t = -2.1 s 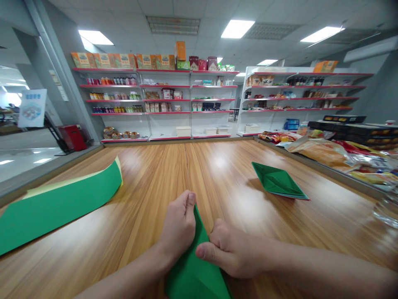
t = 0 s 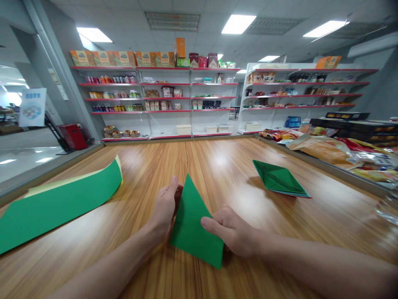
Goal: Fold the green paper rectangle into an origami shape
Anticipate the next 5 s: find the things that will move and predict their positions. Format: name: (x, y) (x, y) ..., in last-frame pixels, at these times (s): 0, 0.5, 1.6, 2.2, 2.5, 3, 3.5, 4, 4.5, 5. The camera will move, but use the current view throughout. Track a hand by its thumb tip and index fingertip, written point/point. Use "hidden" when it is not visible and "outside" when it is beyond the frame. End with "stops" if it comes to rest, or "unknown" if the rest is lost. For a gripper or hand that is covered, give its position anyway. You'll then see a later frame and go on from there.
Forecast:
folded green paper: (195, 224) (198, 219) (202, 245) (209, 224) (212, 226) (211, 224) (210, 216) (211, 217) (208, 222) (195, 246)
left hand: (183, 179)/(185, 195) (185, 178)/(195, 189) (200, 197)/(197, 215) (204, 204)/(204, 216) (207, 209)/(204, 221) (209, 206)/(206, 221) (209, 205)/(213, 205) (208, 204)/(211, 209) (202, 201)/(207, 214) (191, 186)/(181, 211)
right hand: (201, 223)/(225, 240) (206, 215)/(225, 235) (202, 215)/(221, 231) (214, 197)/(223, 216) (212, 200)/(210, 212) (213, 200)/(212, 211) (212, 201)/(215, 213) (212, 203)/(217, 220) (211, 196)/(215, 215) (196, 235)/(221, 262)

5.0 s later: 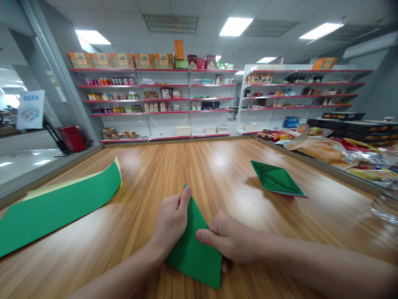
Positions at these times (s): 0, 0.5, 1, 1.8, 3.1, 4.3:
folded green paper: (194, 246) (192, 250) (191, 256) (208, 256) (217, 257) (205, 244)
left hand: (190, 187)/(180, 212) (194, 187)/(185, 217) (189, 185)/(194, 208) (204, 199)/(200, 223) (214, 215)/(203, 240) (210, 211)/(212, 218)
right hand: (195, 234)/(219, 261) (194, 274)/(214, 282) (197, 288)/(221, 291) (206, 203)/(215, 220) (213, 195)/(222, 215) (205, 212)/(208, 222)

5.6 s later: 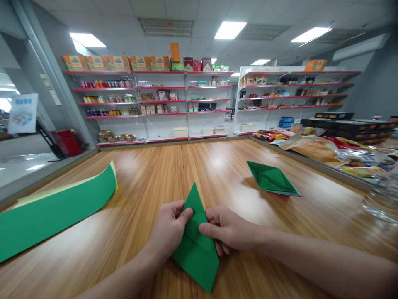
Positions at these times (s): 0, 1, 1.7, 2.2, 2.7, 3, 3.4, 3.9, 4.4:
folded green paper: (197, 240) (192, 223) (197, 220) (204, 217) (204, 217) (203, 213) (192, 255) (192, 269) (189, 271)
left hand: (195, 209)/(193, 219) (186, 201)/(184, 213) (198, 204)/(197, 210) (199, 209)/(196, 218) (198, 212)/(189, 229) (197, 210)/(193, 221) (190, 195)/(187, 217) (198, 204)/(198, 226) (201, 206)/(205, 229)
right hand: (198, 229)/(206, 239) (196, 226)/(213, 248) (201, 212)/(215, 230) (202, 211)/(209, 224) (204, 210)/(206, 222) (203, 209)/(204, 220) (191, 246)/(219, 260) (197, 222)/(209, 252) (203, 204)/(206, 226)

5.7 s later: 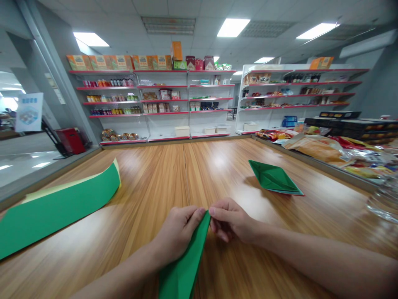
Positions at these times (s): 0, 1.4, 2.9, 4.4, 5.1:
folded green paper: (185, 267) (192, 265) (193, 267) (195, 258) (194, 261)
left hand: (205, 208)/(206, 229) (199, 203)/(196, 224) (204, 206)/(199, 229) (201, 192)/(196, 218) (202, 191)/(196, 216)
right hand: (209, 210)/(212, 232) (197, 234)/(214, 262) (199, 237)/(217, 274) (186, 276)/outside (195, 290)/(223, 298)

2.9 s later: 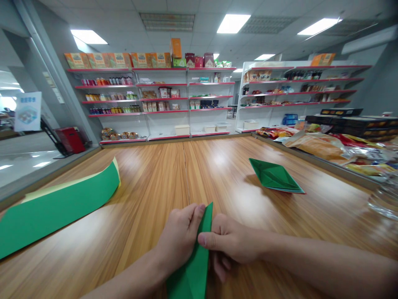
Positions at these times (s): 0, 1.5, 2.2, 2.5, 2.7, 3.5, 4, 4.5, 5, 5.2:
folded green paper: (194, 267) (195, 258) (195, 260) (193, 260) (193, 260) (186, 228) (192, 255) (197, 262) (198, 268) (200, 270)
left hand: (204, 205)/(199, 228) (202, 191)/(197, 217) (203, 189)/(197, 215) (201, 189)/(195, 215) (203, 191)/(196, 217) (175, 181)/(175, 202) (193, 191)/(191, 211) (201, 196)/(200, 218) (209, 207)/(205, 231) (209, 208)/(206, 232)
right hand: (200, 236)/(218, 273) (187, 276)/outside (196, 291)/(224, 297) outside/(227, 290) outside/(228, 290) (203, 236)/(211, 260) (197, 231)/(211, 257) (201, 216)/(211, 245) (203, 229)/(225, 265) (204, 229)/(225, 267)

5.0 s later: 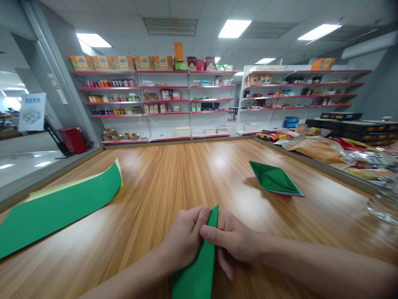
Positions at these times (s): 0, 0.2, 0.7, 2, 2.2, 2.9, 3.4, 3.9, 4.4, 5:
folded green paper: (199, 267) (201, 268) (200, 260) (195, 263) (199, 261) (202, 248) (201, 253) (203, 251) (204, 249) (197, 202)
left hand: (209, 208)/(205, 231) (210, 209)/(206, 232) (205, 206)/(200, 224) (208, 213)/(202, 233) (203, 209)/(199, 227) (202, 199)/(203, 223) (206, 198)/(201, 222) (207, 197)/(203, 222) (206, 194)/(200, 219) (192, 195)/(189, 197)
right hand: (204, 229)/(225, 264) (205, 229)/(224, 266) (204, 202)/(214, 227) (213, 195)/(224, 229) (209, 203)/(219, 237) (204, 212)/(223, 254) (203, 229)/(224, 279) (199, 246)/outside (198, 259)/outside (206, 197)/(215, 213)

